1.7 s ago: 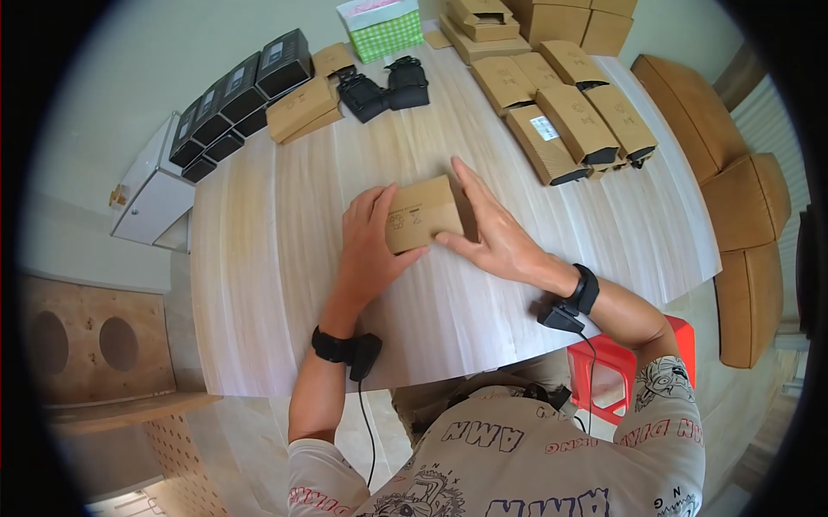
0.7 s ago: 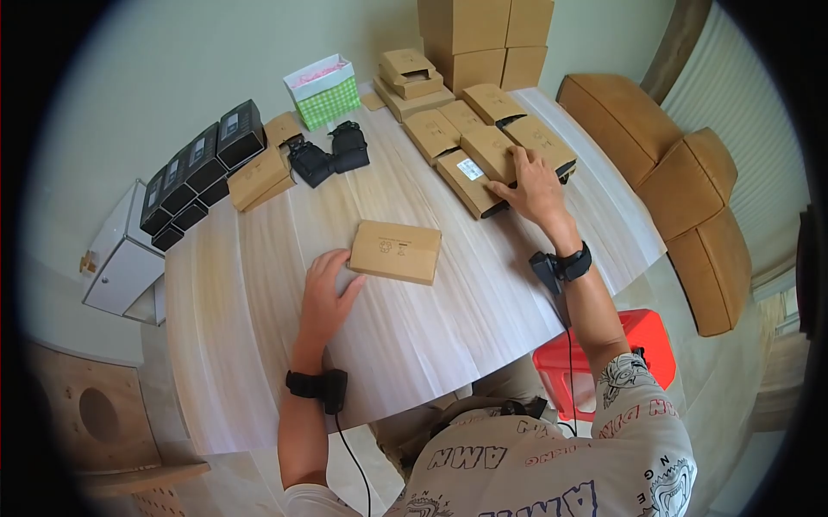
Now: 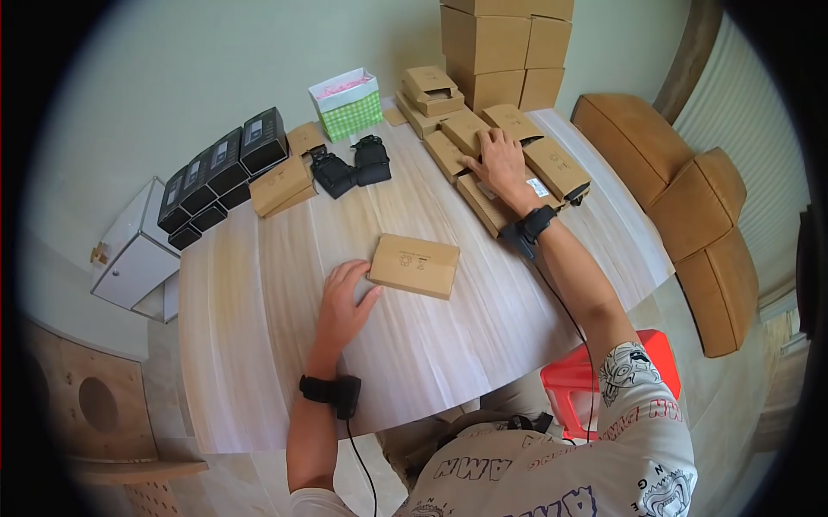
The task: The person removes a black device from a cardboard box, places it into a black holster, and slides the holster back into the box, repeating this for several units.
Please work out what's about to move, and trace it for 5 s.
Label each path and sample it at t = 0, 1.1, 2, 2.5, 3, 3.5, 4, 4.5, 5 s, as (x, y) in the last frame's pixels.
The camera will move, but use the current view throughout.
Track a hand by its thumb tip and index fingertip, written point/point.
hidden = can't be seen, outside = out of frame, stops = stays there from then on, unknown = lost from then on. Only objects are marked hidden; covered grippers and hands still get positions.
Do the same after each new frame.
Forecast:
brown cardboard sleeve box: (414, 265) (520, 176) stops
brown cardboard sleeve box: (279, 184) (279, 184) (281, 180) (335, 237) (378, 279) (387, 286) (399, 292) (405, 295) (406, 296)
black holster pouch: (371, 160) (371, 160) (372, 156) (421, 223) (445, 265) (458, 275) (465, 282) (462, 289) (463, 295)
left hand: (375, 288)/(367, 266) (379, 291)/(373, 265) (288, 209)/(266, 175) (331, 266)/(311, 218) (372, 308)/(357, 258) (379, 318)/(372, 262) (391, 326)/(386, 267) (399, 323)/(395, 268) (400, 324)/(395, 268)
right hand: (464, 159)/(483, 135) (508, 198)/(537, 169) (374, 166)/(397, 157) (440, 219)/(430, 213) (448, 266)/(437, 260) (457, 270)/(440, 268) (452, 283)/(444, 284) (444, 286)/(443, 276) (438, 274)/(441, 269)

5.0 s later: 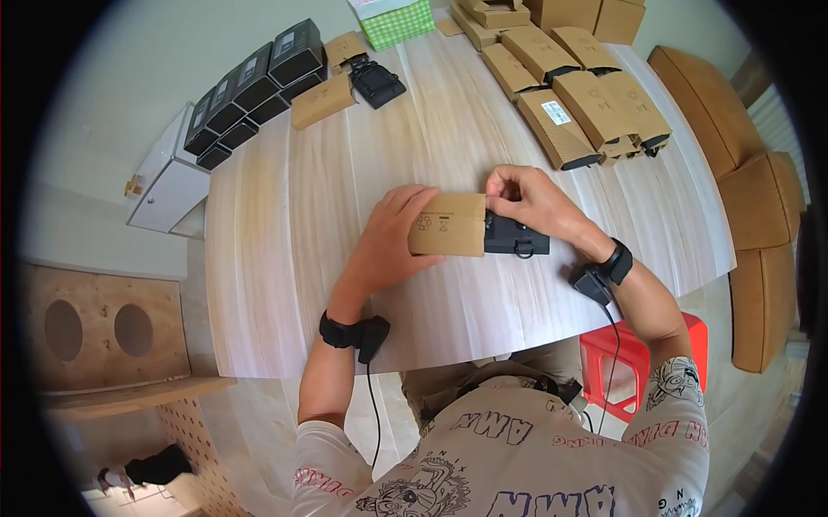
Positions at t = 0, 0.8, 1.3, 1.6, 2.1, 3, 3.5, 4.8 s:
brown cardboard sleeve box: (445, 225) (441, 219) (446, 213) (444, 212) (450, 214) (450, 205) (433, 196) (482, 141)
black holster pouch: (512, 234) (503, 232) (514, 227) (516, 219) (508, 221) (493, 200) hidden hidden
left hand: (435, 256)/(436, 190) (444, 254)/(434, 182) (442, 249)/(434, 178) (436, 247)/(430, 179) (440, 247)/(432, 181) (443, 236)/(430, 171) (411, 195)/(395, 165) (390, 185)/(400, 163)
right hand: (487, 203)/(491, 197) (497, 209)/(502, 202) (502, 202)/(501, 185) (513, 207)/(519, 206) (485, 192)/(486, 192) (484, 181)/(489, 203) (484, 185)/(482, 186) (517, 151)/(514, 120)

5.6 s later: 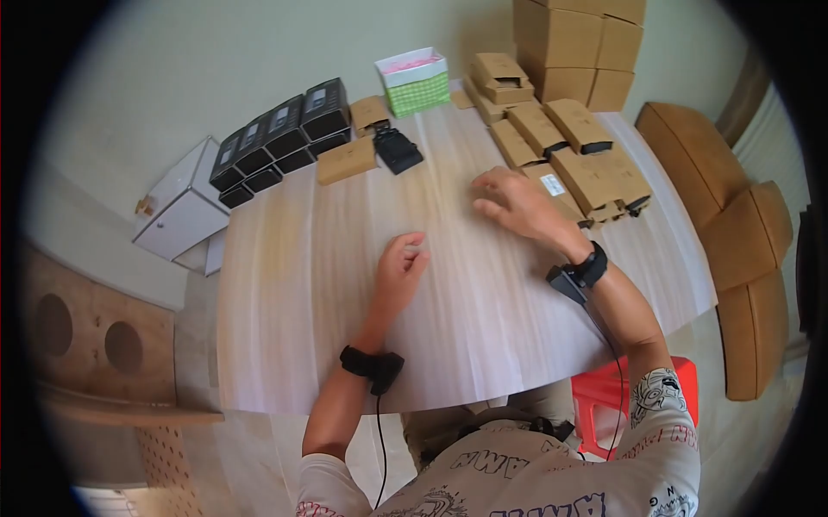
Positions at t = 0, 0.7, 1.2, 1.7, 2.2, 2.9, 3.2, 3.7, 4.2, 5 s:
brown cardboard sleeve box: (347, 160) (354, 163) (394, 240) (377, 253) (377, 253) (422, 246) (456, 257) (471, 269) (490, 275) (471, 241)
black holster pouch: (397, 150) (406, 154) (481, 232) (484, 276) (486, 273) (506, 258) (523, 259) (535, 272) (530, 279) hidden
left hand: (423, 252)/(418, 235) (372, 179)/(352, 149) (421, 253)/(403, 203) (481, 273)/(467, 243) (491, 289)/(480, 248) (420, 279)/(399, 226) (446, 288)/(435, 232) (453, 299)/(454, 242) (472, 302)/(470, 245) (465, 266)/(431, 217)
right hand: (484, 194)/(486, 174) (411, 177)/(426, 155) (497, 262)/(486, 225) (498, 261)/(490, 240) (499, 253)/(493, 243) (502, 248)/(498, 239) (514, 248)/(510, 243) (520, 264)/(514, 258) (512, 222)/(511, 213) (494, 252)/(507, 209)

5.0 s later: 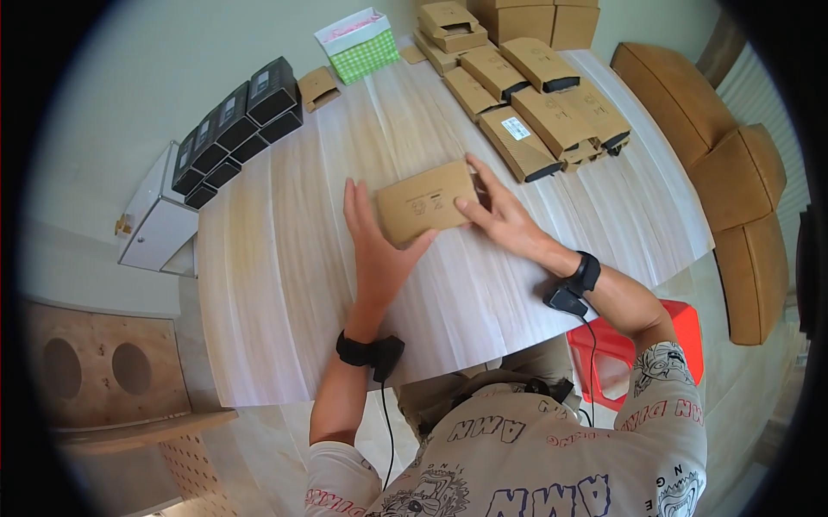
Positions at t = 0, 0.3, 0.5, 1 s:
left hand: (427, 229)/(379, 182) (402, 215)/(384, 185) (383, 208)/(370, 183) (384, 210)/(366, 186)
right hand: (454, 209)/(466, 160) (457, 207)/(469, 157) (454, 213)/(456, 182) (453, 225)/(450, 189)

